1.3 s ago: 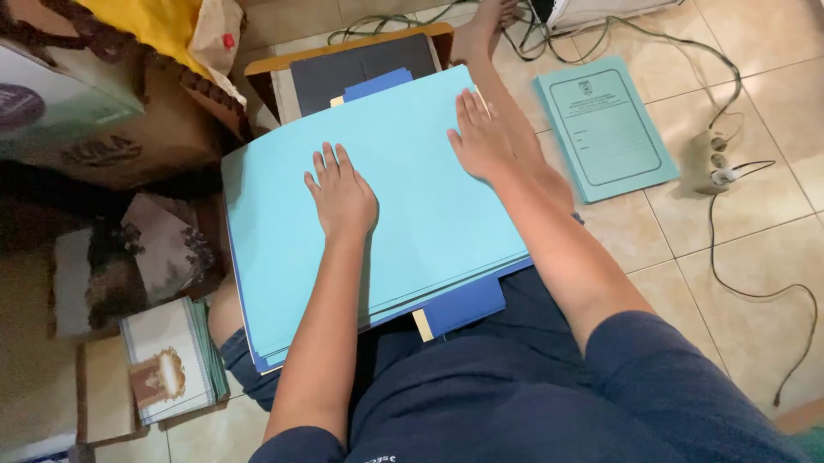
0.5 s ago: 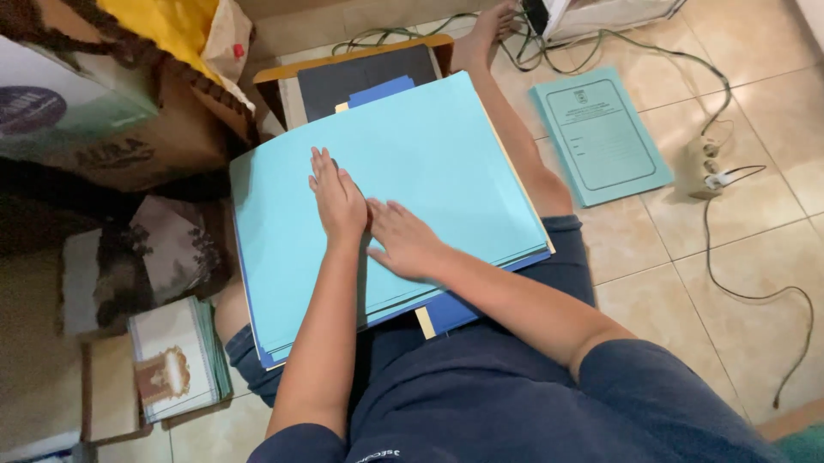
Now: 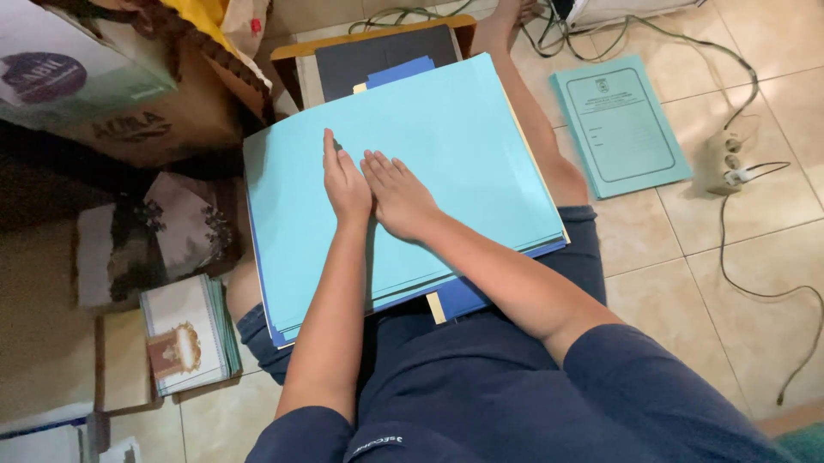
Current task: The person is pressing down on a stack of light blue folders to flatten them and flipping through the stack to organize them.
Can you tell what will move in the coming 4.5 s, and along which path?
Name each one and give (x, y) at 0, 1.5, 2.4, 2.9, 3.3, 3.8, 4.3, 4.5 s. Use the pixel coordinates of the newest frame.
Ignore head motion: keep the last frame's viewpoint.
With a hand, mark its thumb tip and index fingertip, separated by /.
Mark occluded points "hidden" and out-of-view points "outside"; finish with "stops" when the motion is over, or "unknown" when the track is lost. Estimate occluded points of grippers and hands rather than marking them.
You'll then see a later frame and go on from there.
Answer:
left hand: (341, 155)/(329, 133) (395, 173)/(378, 147) (363, 154)/(355, 132) (349, 155)/(343, 127) (348, 156)/(342, 127) (340, 155)/(335, 127) (337, 151)/(332, 126) (337, 147)/(332, 123)
right hand: (378, 196)/(363, 163) (449, 124)/(465, 96) (447, 127)/(462, 98) (382, 195)/(370, 162) (380, 196)/(373, 166) (361, 162)/(349, 130) (372, 216)/(370, 183) (356, 152)/(349, 120)

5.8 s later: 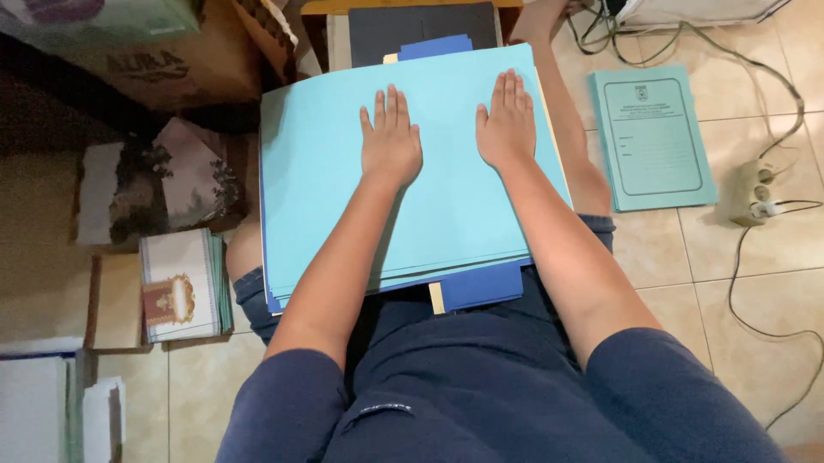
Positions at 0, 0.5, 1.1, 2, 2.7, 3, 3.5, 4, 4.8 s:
light blue folder with printed cover: (654, 136) (654, 136) (654, 136) (654, 136) (654, 136) (654, 136) (654, 136) (666, 150) (673, 150)
left hand: (413, 126)/(396, 95) (413, 115)/(396, 84) (447, 178)/(440, 143) (404, 136)/(384, 106) (398, 96)/(382, 66) (413, 135)/(403, 102) stops
right hand: (484, 107)/(506, 77) (487, 104)/(508, 72) (483, 109)/(505, 77) (498, 203)/(523, 168) (491, 153)/(517, 114) (488, 110)/(515, 72) (560, 228)/(555, 201) (633, 207)/(641, 203) (633, 208)/(649, 200)

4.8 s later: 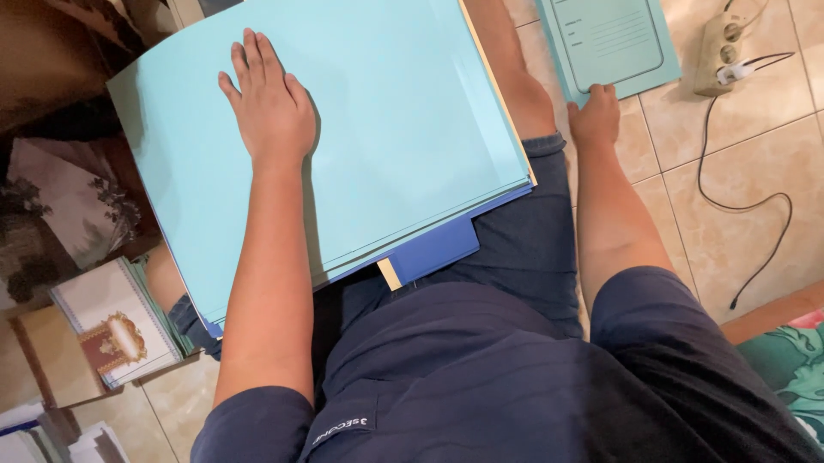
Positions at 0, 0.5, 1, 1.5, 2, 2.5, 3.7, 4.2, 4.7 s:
light blue folder with printed cover: (609, 28) outside (415, 57) (403, 76) (368, 84) (381, 86) (363, 91) (370, 78) (298, 131)
left hand: (286, 80)/(258, 39) (283, 78)/(254, 38) (283, 69)/(259, 34) (315, 100)/(292, 61) (316, 115)/(281, 76) (317, 117)/(284, 78) (321, 121)/(287, 81) (289, 117)/(289, 74) (97, 192)/(87, 159)
right hand: (575, 106)/(590, 93) (648, 15)/(642, 19) (403, 190)/(393, 172) (483, 123)/(516, 90) (475, 116)/(477, 82) (483, 118)/(481, 85) (460, 127)/(466, 87) (367, 117)/(393, 68) (330, 141)/(295, 114)

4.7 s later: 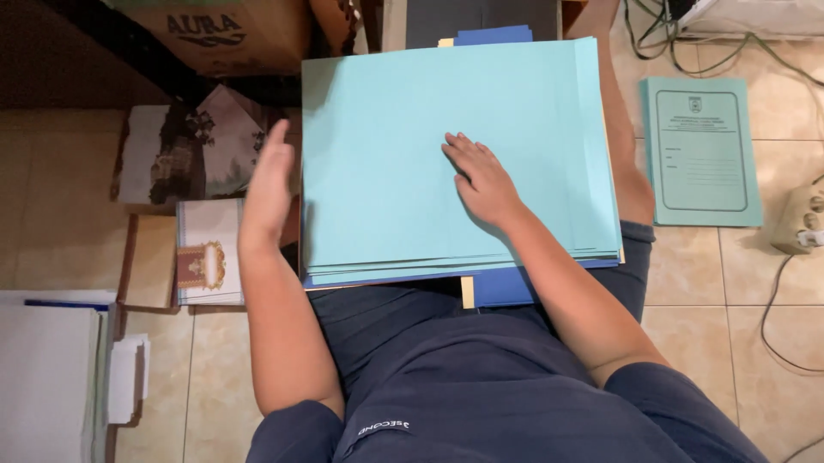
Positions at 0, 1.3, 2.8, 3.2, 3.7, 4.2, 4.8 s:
left hand: (287, 147)/(285, 122) (448, 73)/(438, 44) (463, 136)/(457, 106) stops
right hand: (460, 176)/(443, 146) (497, 170)/(496, 138) (571, 215)/(591, 189) (569, 207)/(601, 185) (574, 199)/(592, 182) (579, 217)/(599, 189) (592, 199)/(598, 194)

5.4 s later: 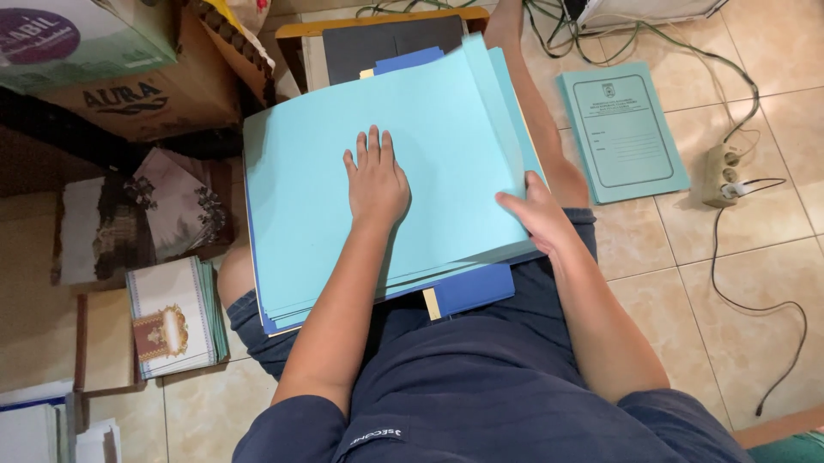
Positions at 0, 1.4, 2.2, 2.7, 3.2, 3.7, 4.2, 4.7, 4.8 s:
left hand: (392, 163)/(386, 136) (414, 167)/(382, 133) (410, 165)/(373, 132) (409, 161)/(375, 134) (409, 162)/(376, 135) (408, 158)/(374, 133) (384, 99)/(362, 78) (388, 150)/(380, 125) (386, 150)/(380, 125)
right hand: (499, 193)/(510, 181) (467, 130)/(483, 95) (473, 127)/(486, 92) (476, 139)/(488, 106) (462, 113)/(474, 80) (471, 125)/(492, 98) (477, 127)/(501, 99) (463, 151)/(488, 121) (434, 181)/(451, 141)

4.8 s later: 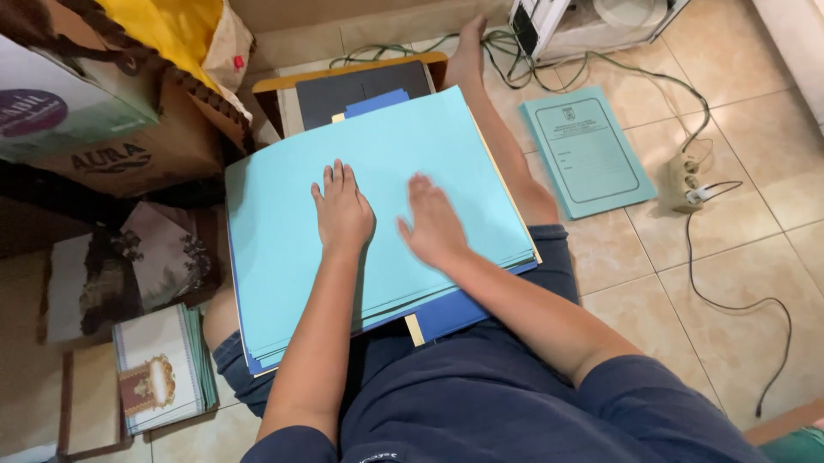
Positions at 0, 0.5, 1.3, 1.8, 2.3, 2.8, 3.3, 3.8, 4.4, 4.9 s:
left hand: (354, 192)/(348, 169) (350, 191)/(344, 168) (359, 193)/(339, 169) (353, 191)/(345, 172) (353, 197)/(345, 177) (401, 242)/(385, 208) (355, 158)/(333, 135) (380, 207)/(361, 181) (384, 219)/(365, 193) (352, 141)/(331, 122)
right hand: (399, 217)/(413, 180) (411, 144)/(434, 115) (414, 118)/(426, 94) (397, 231)/(410, 188) (396, 148)/(411, 117) (434, 149)/(458, 124) (430, 151)/(452, 123) (430, 154)/(450, 126) stops

